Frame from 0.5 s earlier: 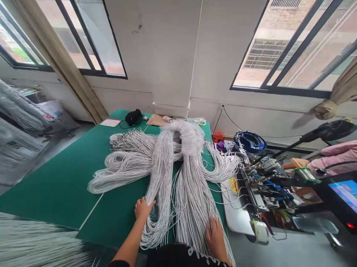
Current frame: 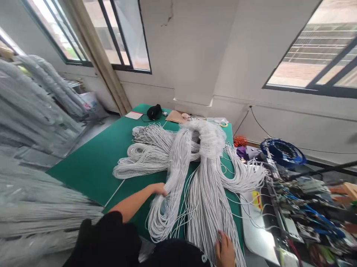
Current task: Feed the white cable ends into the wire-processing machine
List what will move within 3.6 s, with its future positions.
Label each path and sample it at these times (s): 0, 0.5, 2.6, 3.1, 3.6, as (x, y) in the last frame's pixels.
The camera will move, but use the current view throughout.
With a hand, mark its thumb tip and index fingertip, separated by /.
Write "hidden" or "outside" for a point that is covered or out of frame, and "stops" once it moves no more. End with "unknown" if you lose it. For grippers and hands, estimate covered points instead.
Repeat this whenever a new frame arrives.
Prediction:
large bundle of white cables with plastic wrap: (204, 163) (209, 156) (209, 159) (206, 165) (206, 170)
left hand: (169, 188)/(166, 188) (144, 164)/(145, 162) unknown

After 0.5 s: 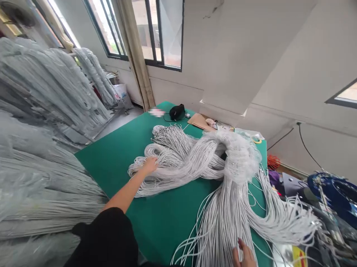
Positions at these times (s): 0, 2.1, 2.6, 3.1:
large bundle of white cables with plastic wrap: (230, 174) (231, 180) (227, 187) (229, 197)

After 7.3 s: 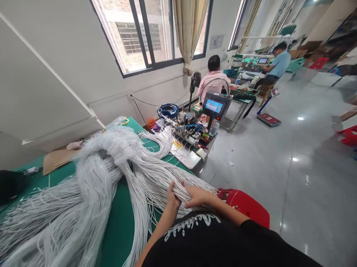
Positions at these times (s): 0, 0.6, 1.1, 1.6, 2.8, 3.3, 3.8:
large bundle of white cables with plastic wrap: (134, 163) (139, 168) (133, 165) (129, 164) (135, 161) (130, 156) (138, 157)
left hand: (175, 182)/(178, 181) (159, 198)/(167, 186) unknown
right hand: (186, 211)/(182, 195) (210, 192)/(205, 189) (185, 197)/(184, 194) (188, 177)/(188, 180) (129, 174)/(129, 169) (129, 150)/(131, 147) (135, 155)/(137, 155)

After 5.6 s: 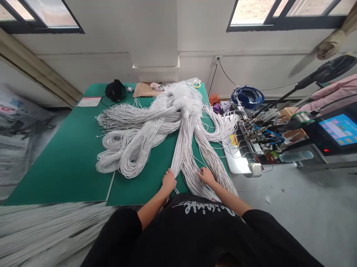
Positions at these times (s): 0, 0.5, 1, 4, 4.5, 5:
left hand: (174, 179)/(170, 169) (164, 179)/(161, 171) (169, 173)/(161, 169) (178, 178)/(174, 176) (194, 182)/(192, 184) (201, 187)/(202, 188)
right hand: (198, 172)/(200, 171) (200, 169)/(203, 162) (186, 183)/(195, 169) (212, 183)/(211, 177) (208, 184)/(208, 177) unknown

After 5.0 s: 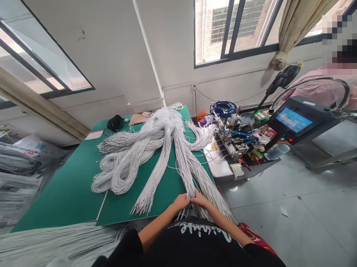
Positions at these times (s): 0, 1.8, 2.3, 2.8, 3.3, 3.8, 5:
left hand: (188, 199)/(190, 200) (171, 215)/(167, 213) (148, 185)/(144, 186) (167, 193)/(163, 195) (196, 191)/(196, 186) (186, 195)/(188, 196) (186, 162)/(184, 156)

